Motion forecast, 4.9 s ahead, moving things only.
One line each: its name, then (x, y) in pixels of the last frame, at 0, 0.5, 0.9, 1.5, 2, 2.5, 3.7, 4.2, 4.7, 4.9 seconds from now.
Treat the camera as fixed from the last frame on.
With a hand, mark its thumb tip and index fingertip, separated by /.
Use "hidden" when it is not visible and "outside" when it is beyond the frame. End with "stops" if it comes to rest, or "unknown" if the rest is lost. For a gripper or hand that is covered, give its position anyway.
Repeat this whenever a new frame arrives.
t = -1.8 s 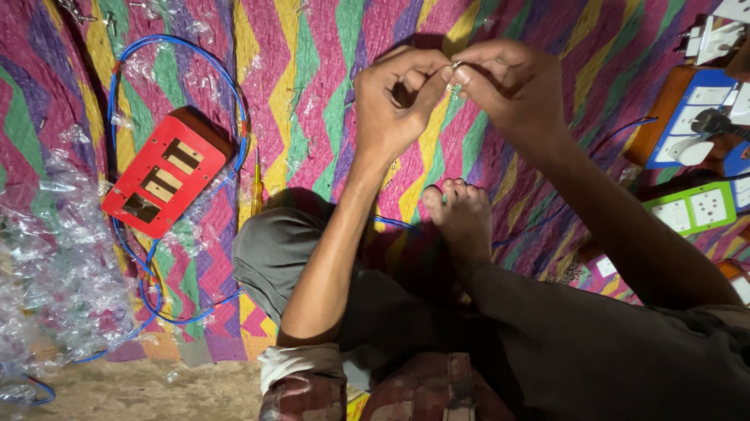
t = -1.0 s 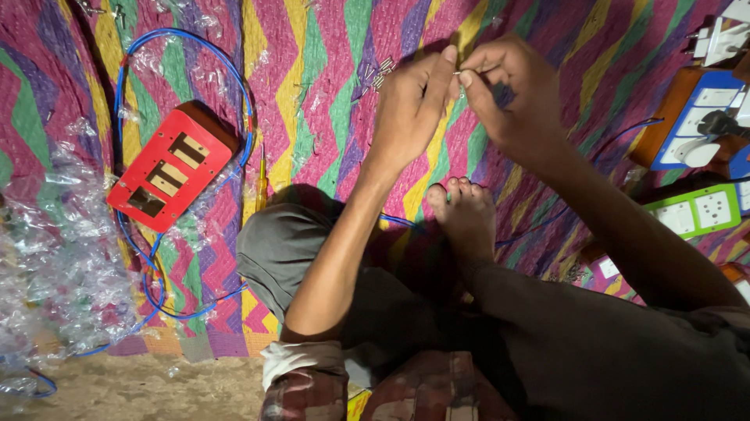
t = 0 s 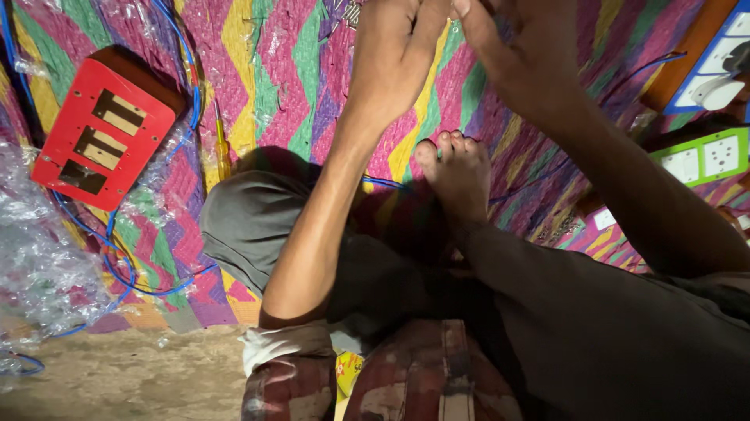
left hand: outside/(449, 9) outside/(445, 20) outside/(457, 22) outside/(441, 33) outside/(447, 36) outside/(435, 39) outside outside outside outside/(397, 6)
right hand: outside/(491, 22) (477, 0)/(477, 23) outside/(496, 29) outside/(497, 27) (473, 4)/(480, 22) (468, 6)/(489, 33) (465, 11)/(483, 18) (383, 99)/(391, 73) (385, 78)/(395, 73) (430, 30)/(438, 37)

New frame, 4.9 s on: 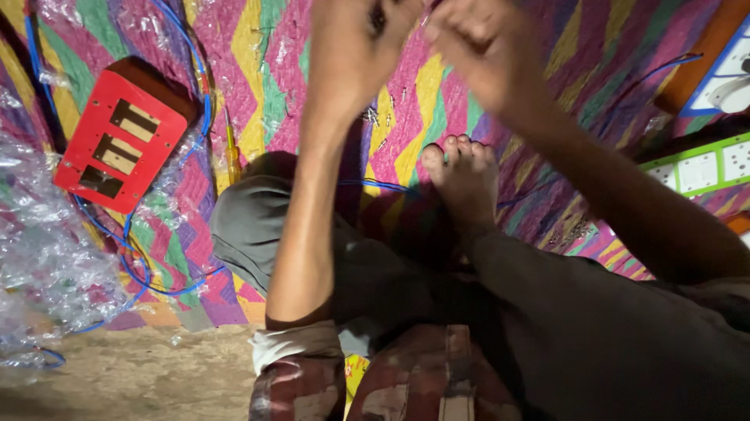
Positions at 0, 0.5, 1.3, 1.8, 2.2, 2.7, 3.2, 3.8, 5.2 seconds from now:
left hand: outside/(402, 14) (451, 0)/outside outside outside/(443, 2) (440, 1)/(426, 21) outside/(383, 12) outside/(349, 5) outside (447, 6)/outside
right hand: (434, 37)/(442, 44) outside outside outside/(486, 10) (461, 15)/(456, 10) (467, 0)/(475, 8) (412, 83)/(416, 63) (404, 101)/(409, 89) outside/(497, 42)

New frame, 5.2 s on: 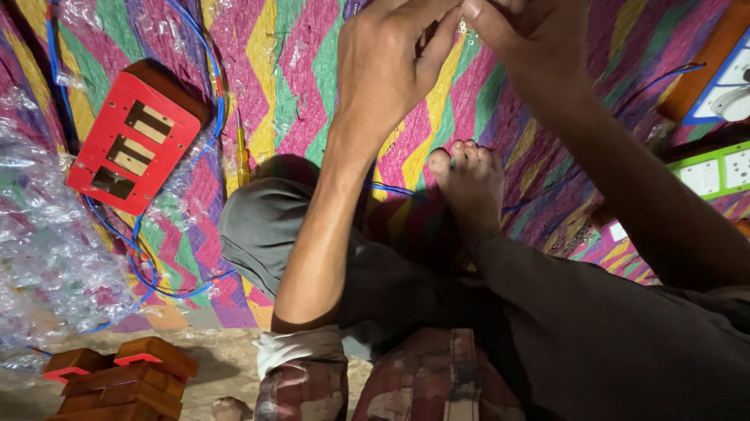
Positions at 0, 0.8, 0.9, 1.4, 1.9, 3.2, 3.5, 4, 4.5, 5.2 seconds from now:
left hand: (459, 15)/(454, 2) (451, 7)/(454, 30) (453, 3)/(454, 17) (452, 9)/(449, 21) (448, 7)/(450, 17) outside/(448, 16) (452, 3)/(451, 11) (450, 3)/(449, 21) (444, 7)/(444, 27) (453, 4)/(446, 20)
right hand: (473, 6)/(506, 50) (473, 4)/(502, 52) (475, 6)/(496, 51) (473, 11)/(491, 50) (469, 11)/(491, 55) (467, 10)/(474, 36) (471, 1)/(500, 46) (469, 12)/(490, 61) (467, 23)/(476, 44) (478, 12)/(488, 38)

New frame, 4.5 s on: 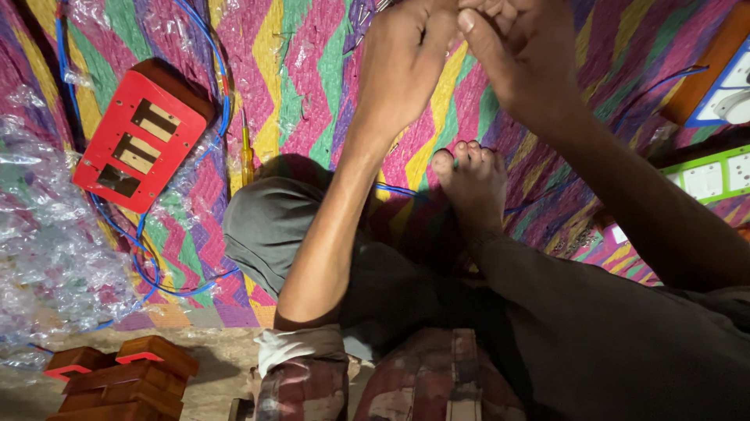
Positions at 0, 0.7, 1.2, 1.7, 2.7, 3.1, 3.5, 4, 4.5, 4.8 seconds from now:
left hand: (448, 7)/(448, 27) (456, 3)/(449, 19) outside/(452, 13) (456, 1)/(447, 19) (458, 1)/(449, 18) (456, 1)/(454, 20) (457, 7)/(448, 36) outside/(389, 24) (405, 11)/(368, 39) outside/(359, 4)
right hand: (470, 22)/(480, 44) (482, 11)/(491, 38) (480, 16)/(469, 14) (481, 6)/(483, 19) (489, 4)/(477, 23) (471, 16)/(467, 26) (471, 21)/(474, 26) (494, 16)/(496, 26) (419, 99)/(428, 79) (413, 119)/(404, 102)

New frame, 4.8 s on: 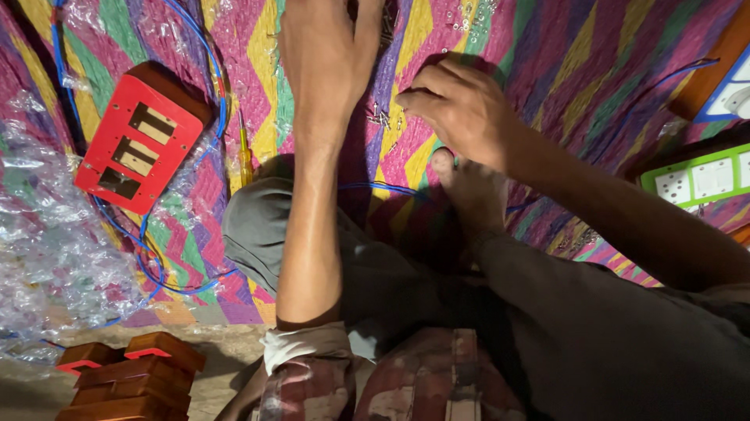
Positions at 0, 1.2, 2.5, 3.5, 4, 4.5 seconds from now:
left hand: outside/(354, 0) (453, 19)/(455, 9) (452, 6)/(440, 24) (450, 9)/(433, 21) (446, 8)/(431, 22) (450, 9)/(437, 25)
right hand: (412, 116)/(402, 99) (461, 27)/(474, 37) (485, 10)/(487, 41) (490, 6)/(485, 32) (482, 10)/(479, 36) (479, 11)/(473, 24)

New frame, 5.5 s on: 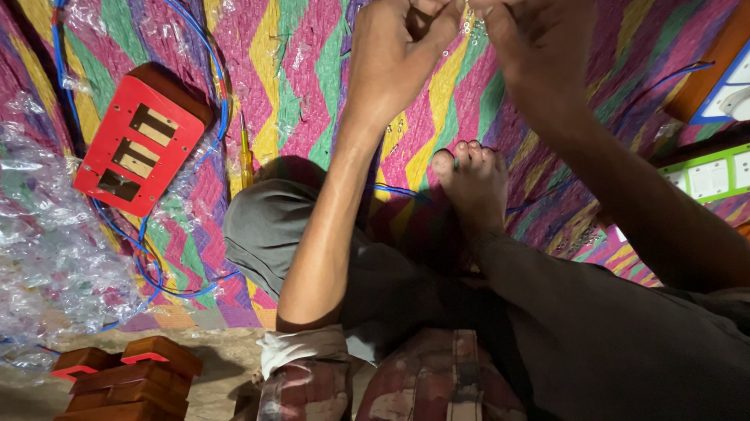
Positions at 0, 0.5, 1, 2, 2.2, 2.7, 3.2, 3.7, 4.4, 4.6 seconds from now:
left hand: (452, 12)/(438, 27) (453, 16)/(440, 23) (455, 12)/(450, 37) (449, 6)/(449, 40) outside/(395, 6) (408, 1)/(381, 10) outside/(368, 4) (446, 14)/(431, 8) (445, 30)/(462, 9) (448, 22)/(456, 15)
right hand: outside/(477, 19) (482, 16)/(488, 25) (478, 14)/(509, 54) (471, 30)/(506, 68) (477, 21)/(501, 42) (429, 77)/(436, 61) (411, 131)/(397, 122) (458, 25)/(455, 27) (479, 10)/(502, 42) (472, 9)/(504, 47)

